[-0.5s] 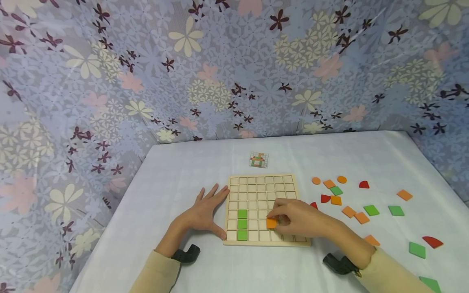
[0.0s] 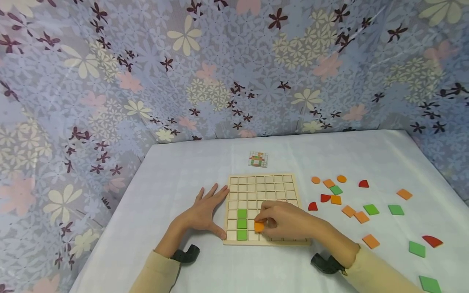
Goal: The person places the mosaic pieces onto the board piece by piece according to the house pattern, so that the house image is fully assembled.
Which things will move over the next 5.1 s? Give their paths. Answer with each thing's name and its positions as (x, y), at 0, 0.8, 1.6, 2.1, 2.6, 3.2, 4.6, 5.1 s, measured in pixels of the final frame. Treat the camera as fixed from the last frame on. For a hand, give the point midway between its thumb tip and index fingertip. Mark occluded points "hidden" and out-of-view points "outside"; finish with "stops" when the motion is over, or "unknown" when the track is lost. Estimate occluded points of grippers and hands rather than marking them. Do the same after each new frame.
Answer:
orange square tile: (259, 227) (253, 235) stops
right hand: (265, 226) (259, 234) (265, 232) (278, 224) (297, 212) (315, 204) (339, 196) (338, 195)

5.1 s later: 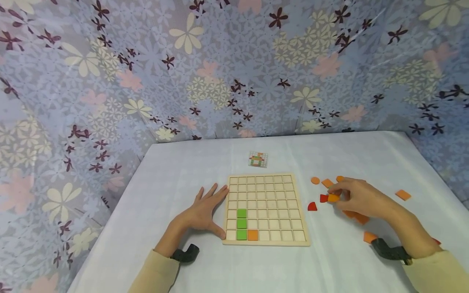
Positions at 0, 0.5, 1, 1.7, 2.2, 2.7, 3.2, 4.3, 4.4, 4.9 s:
orange square tile: (333, 198) (318, 202) (304, 211) (288, 219) (272, 225) (264, 229) (263, 234) stops
right hand: (337, 198) (323, 202) (307, 210) (290, 220) (276, 224) (268, 229) (268, 232) (284, 216) (288, 212) (298, 204)

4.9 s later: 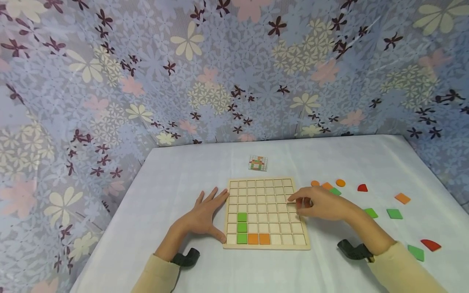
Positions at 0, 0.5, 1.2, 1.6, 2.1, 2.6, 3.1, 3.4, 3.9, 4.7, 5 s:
green square tile: (335, 191) hidden hidden (334, 191) (332, 193) (317, 198) (298, 210) (291, 218) (282, 230) (277, 239) (276, 239)
right hand: (298, 207) (312, 198) (332, 191) (336, 191) (334, 192) (321, 197) (302, 210) (293, 219) (286, 230) (281, 238) (281, 238)

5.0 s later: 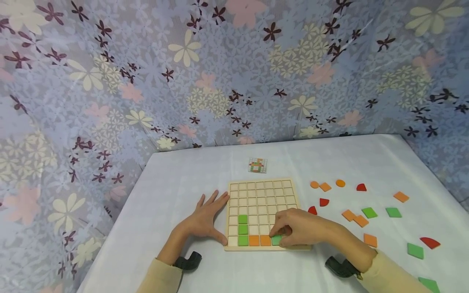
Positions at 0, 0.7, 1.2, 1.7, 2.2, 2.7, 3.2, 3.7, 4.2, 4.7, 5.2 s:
green square tile: (394, 212) (394, 212) (394, 212) (394, 212) (394, 212) (394, 212) (394, 212) (394, 212) (393, 213) (391, 214) (382, 214)
right hand: (281, 239) (281, 240) (281, 240) (288, 230) (315, 230) (343, 226) (373, 216) (396, 209) (397, 211) (393, 213) (383, 212)

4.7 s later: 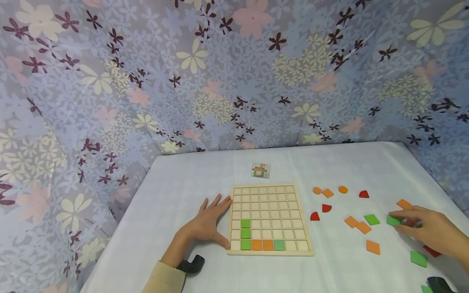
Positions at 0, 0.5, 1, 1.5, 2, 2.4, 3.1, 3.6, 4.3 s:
green square tile: (394, 221) (385, 220) (370, 214) (349, 209) (324, 211) (310, 215) (295, 222) (286, 228) (280, 231)
right hand: (396, 220) (386, 219) (370, 212) (351, 208) (327, 211) (314, 215) (297, 221) (289, 228) (284, 232)

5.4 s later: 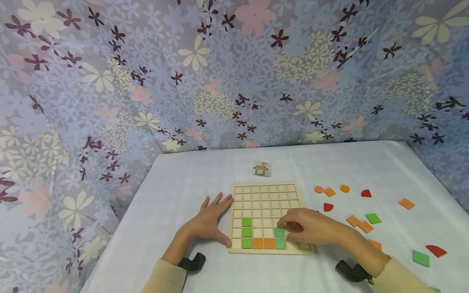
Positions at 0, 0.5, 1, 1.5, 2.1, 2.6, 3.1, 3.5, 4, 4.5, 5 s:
green square tile: (421, 258) (421, 258) (421, 258) (421, 258) (421, 258) (421, 258) (417, 256) (403, 247) (369, 221) (339, 210) (316, 211)
right hand: (287, 232) (306, 233) (328, 234) (362, 228) (397, 242) (418, 251) (418, 253) (404, 245) (371, 219) (344, 209) (321, 211)

